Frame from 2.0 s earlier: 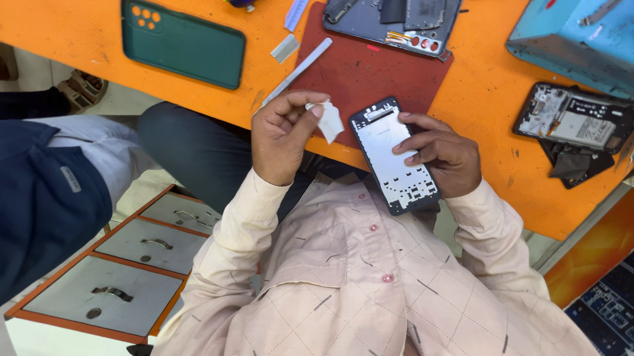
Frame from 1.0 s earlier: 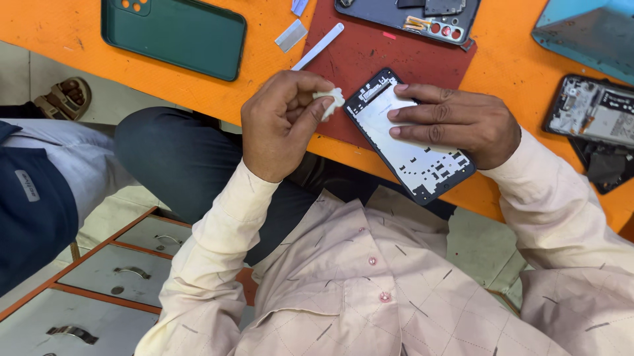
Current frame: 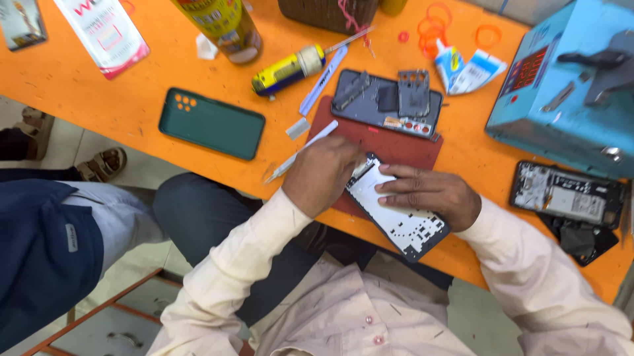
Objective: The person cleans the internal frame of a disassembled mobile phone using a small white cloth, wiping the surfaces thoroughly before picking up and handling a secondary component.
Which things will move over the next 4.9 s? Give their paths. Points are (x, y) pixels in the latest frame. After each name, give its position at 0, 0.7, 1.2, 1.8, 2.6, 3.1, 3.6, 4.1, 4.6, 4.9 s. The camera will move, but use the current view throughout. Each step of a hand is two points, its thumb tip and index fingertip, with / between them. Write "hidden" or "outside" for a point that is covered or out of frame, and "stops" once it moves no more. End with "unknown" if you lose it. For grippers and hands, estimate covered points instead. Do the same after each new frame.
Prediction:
black phone frame with silver plate: (395, 207) (409, 208) (405, 208) (406, 208) (405, 205) (408, 204) (410, 204) (404, 207) (384, 185) (379, 187)
small white cloth: (361, 166) (375, 196) (352, 181) (364, 177) (348, 190) (357, 202) (348, 169) (355, 189) (353, 187) (369, 190)
left hand: (353, 164)/(359, 160) (366, 230)/(372, 208) (354, 185)/(355, 176) (366, 163)/(366, 161) (349, 188)/(349, 184) (360, 210)/(366, 202) (342, 181)/(345, 173) (348, 208)/(363, 195) (361, 209)/(358, 196) (367, 217)/(369, 202)
right hand: (405, 211)/(383, 198) (407, 221)/(387, 197) (411, 220)/(393, 198) (411, 219)/(391, 199) (408, 218)/(390, 196) (412, 216)/(392, 195) (416, 213)/(393, 193) (410, 220)/(390, 194) (440, 171)/(448, 136) (389, 208)/(394, 190)

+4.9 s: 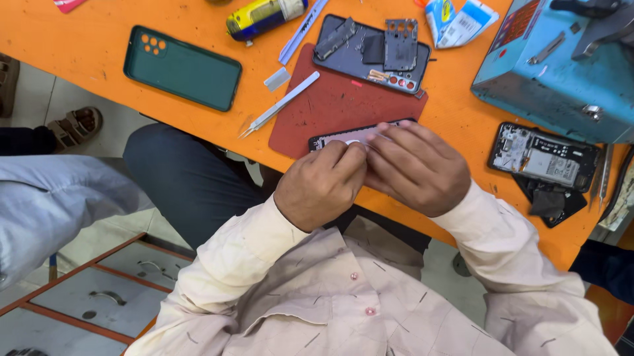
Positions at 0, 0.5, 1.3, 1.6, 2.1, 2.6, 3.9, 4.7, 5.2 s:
black phone frame with silver plate: (365, 139) (373, 145) (375, 144) (377, 144) (373, 143) (363, 149) (371, 145) (371, 142) (379, 142)
small white cloth: (354, 143) (314, 133) (322, 138) (391, 118) (303, 124) (285, 113) (328, 105) (362, 172) (294, 122)
left hand: (351, 174)/(354, 157) (316, 146)/(318, 128) (324, 136)/(323, 132) (382, 117)/(378, 109) (299, 129)/(296, 125) (282, 112)/(279, 102) (320, 114)/(326, 95) (358, 186)/(364, 173) (289, 137)/(290, 125)
right hand: (375, 164)/(381, 142) (362, 172)/(354, 151) (370, 166)/(354, 146) (371, 170)/(357, 151) (371, 167)/(354, 146) (389, 167)/(381, 143) (380, 150)/(370, 130) (381, 148)/(371, 129) (395, 157)/(388, 133)

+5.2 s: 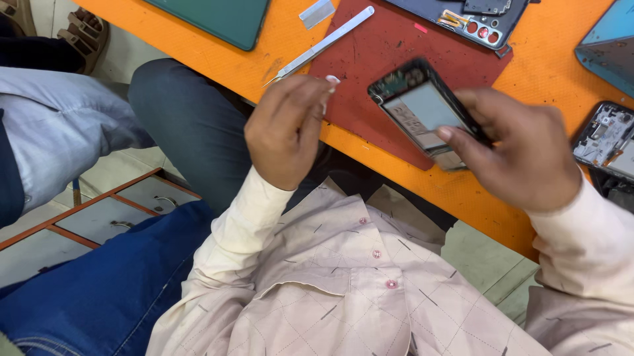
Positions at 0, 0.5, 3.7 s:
black phone frame with silver plate: (428, 117) (415, 122) (416, 140)
small white cloth: (332, 82) (333, 102) hidden
right hand: (443, 137)/(441, 107) (401, 146)/(400, 135) (405, 156)/(399, 141)

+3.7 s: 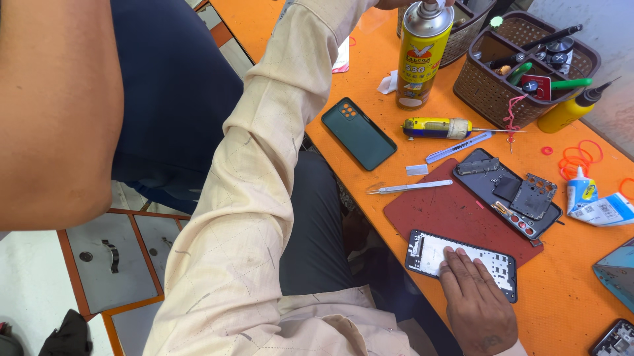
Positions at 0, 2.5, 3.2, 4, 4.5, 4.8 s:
black phone frame with silver plate: (461, 266) (472, 268) (480, 274) (473, 269) (471, 273) (472, 274)
small white cloth: hidden hidden (531, 265) (452, 239) (530, 281) (528, 282)
right hand: (448, 274)/(446, 261) (455, 278)/(457, 274) (453, 281)/(457, 277) stops

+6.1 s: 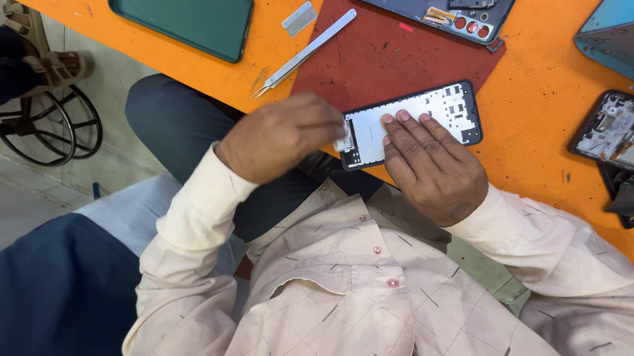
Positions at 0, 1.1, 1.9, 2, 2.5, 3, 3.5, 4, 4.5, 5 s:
black phone frame with silver plate: (410, 125) (463, 108) (405, 155) (395, 151) (400, 141) (404, 137) (401, 139) stops
small white cloth: (343, 138) (384, 122) (309, 88) (298, 91) (348, 128) (395, 116) (440, 103) (338, 141) (338, 147) (326, 119)
left hand: (322, 144)/(341, 136) (384, 140)/(382, 117) (309, 104)/(308, 85) (300, 103)/(296, 81) (344, 132)/(351, 117) (390, 112)/(401, 95) (429, 96)/(431, 85) (324, 139)/(338, 132) (323, 152)/(334, 144) (322, 127)/(327, 120)
right hand: (393, 149)/(394, 140) (479, 169)/(558, 172) (416, 170)/(399, 149) (395, 168)/(379, 146) (400, 159)/(379, 135) (396, 167)/(383, 141) (398, 164)/(383, 137) stops

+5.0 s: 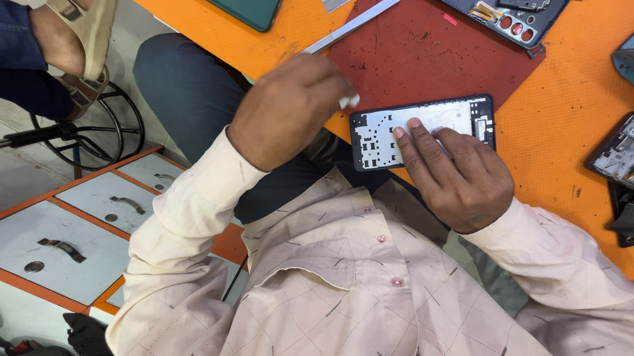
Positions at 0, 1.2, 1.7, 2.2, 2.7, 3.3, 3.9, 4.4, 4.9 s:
black phone frame with silver plate: (423, 133) (418, 132) (425, 132) (406, 139) (427, 133) (432, 130) (447, 127) stops
small white cloth: (349, 101) (424, 127) (442, 110) (394, 106) (400, 87) (412, 83) (442, 109) (422, 125) (402, 107)
left hand: (343, 109)/(349, 102) (418, 123)/(422, 116) (436, 112)/(436, 100) (380, 107)/(394, 95) (388, 95)/(402, 79) (401, 89)/(416, 72) (417, 110)/(440, 94) (398, 120)/(417, 108) (386, 113)/(406, 94)
right hand: (417, 150)/(404, 124) (421, 158)/(424, 165) (412, 161)/(399, 141) (426, 158)/(419, 144) (453, 138)/(434, 120) (445, 127)/(458, 88) (408, 161)/(461, 84) (408, 160)/(460, 89) (409, 160)/(461, 91)

